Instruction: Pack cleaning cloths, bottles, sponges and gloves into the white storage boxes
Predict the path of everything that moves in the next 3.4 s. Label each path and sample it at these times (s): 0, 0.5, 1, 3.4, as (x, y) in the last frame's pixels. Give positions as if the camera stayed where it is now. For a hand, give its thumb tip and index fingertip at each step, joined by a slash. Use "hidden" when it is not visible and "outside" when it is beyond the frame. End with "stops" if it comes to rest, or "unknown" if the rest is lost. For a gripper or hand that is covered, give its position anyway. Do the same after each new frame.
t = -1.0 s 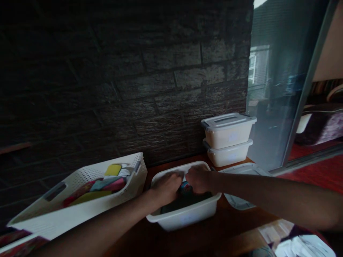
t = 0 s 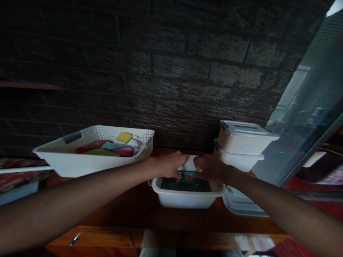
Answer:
left hand: (181, 175)/(184, 167) (197, 134)/(195, 139) (192, 138)/(193, 144) (114, 150)/(115, 151)
right hand: (195, 174)/(197, 168) (195, 137)/(196, 141) (198, 133)/(197, 135) (129, 149)/(129, 148)

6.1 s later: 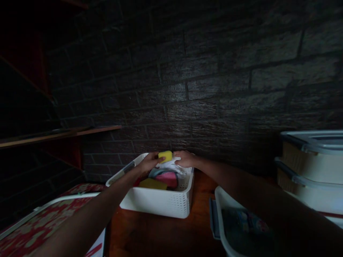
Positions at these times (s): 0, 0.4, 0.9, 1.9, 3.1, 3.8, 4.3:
yellow and green sponge: (165, 156) (208, 140) (279, 146) (282, 151) (285, 154) (285, 156) (289, 156)
left hand: (169, 160)/(166, 160) (212, 140)/(206, 131) (285, 145)/(274, 141) (279, 167)/(258, 136) (273, 163)/(261, 137) (280, 178)/(260, 139) (277, 167)/(266, 139)
right hand: (172, 161)/(172, 157) (212, 139)/(207, 129) (296, 134)/(270, 133) (305, 157)/(282, 138) (319, 169)/(291, 134) (314, 165)/(284, 134) (326, 156)/(289, 134)

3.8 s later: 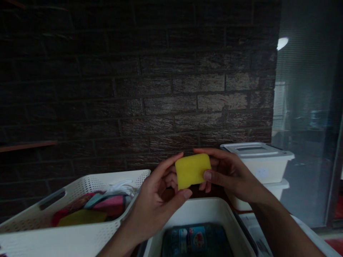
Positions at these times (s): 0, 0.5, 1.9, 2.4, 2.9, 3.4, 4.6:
left hand: (187, 192)/(179, 156) (181, 182)/(180, 156) (185, 179)/(185, 164) (185, 184)/(188, 168) (188, 186)/(185, 166) (186, 185)/(180, 169) (186, 186)/(182, 171)
right hand: (205, 177)/(194, 151) (209, 169)/(195, 152) (202, 184)/(192, 161) (201, 181)/(192, 164) (201, 178)/(193, 164) (199, 172)/(189, 165) (199, 186)/(191, 162)

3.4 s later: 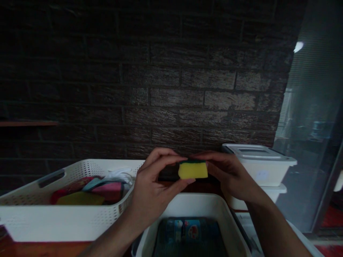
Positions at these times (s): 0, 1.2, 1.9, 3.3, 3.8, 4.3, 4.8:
yellow and green sponge: (193, 169) (194, 169) (196, 168) (194, 161) (197, 169) stops
left hand: (190, 178)/(185, 161) (189, 179)/(187, 163) (190, 174)/(193, 161) (189, 173)/(187, 151) (186, 165)/(188, 162) (195, 181)/(191, 159) (190, 170)/(188, 163)
right hand: (204, 166)/(194, 159) (203, 180)/(196, 156) (203, 178)/(194, 160) (216, 156)/(205, 142) (206, 171)/(197, 154) (206, 175)/(197, 156) (206, 168)/(198, 153)

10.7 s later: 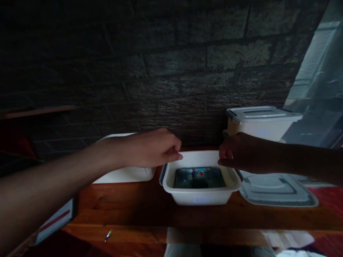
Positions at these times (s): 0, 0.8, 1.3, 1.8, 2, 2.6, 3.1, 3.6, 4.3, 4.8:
left hand: (180, 156)/(174, 161) (164, 146)/(162, 150) (185, 150)/(185, 158) (185, 150)/(185, 157) (185, 150)/(185, 156) (185, 151)/(185, 158) (184, 152)/(184, 160) (184, 152)/(183, 159) (182, 150)/(182, 152) (125, 140)/(127, 142)
right hand: (220, 160)/(225, 165) (202, 141)/(207, 144) (207, 149)/(205, 154) (208, 150)/(207, 155) (208, 150)/(206, 155) (208, 150)/(206, 155) (209, 151)/(207, 153) (208, 150)/(205, 154) (207, 149)/(208, 151) (188, 139)/(187, 142)

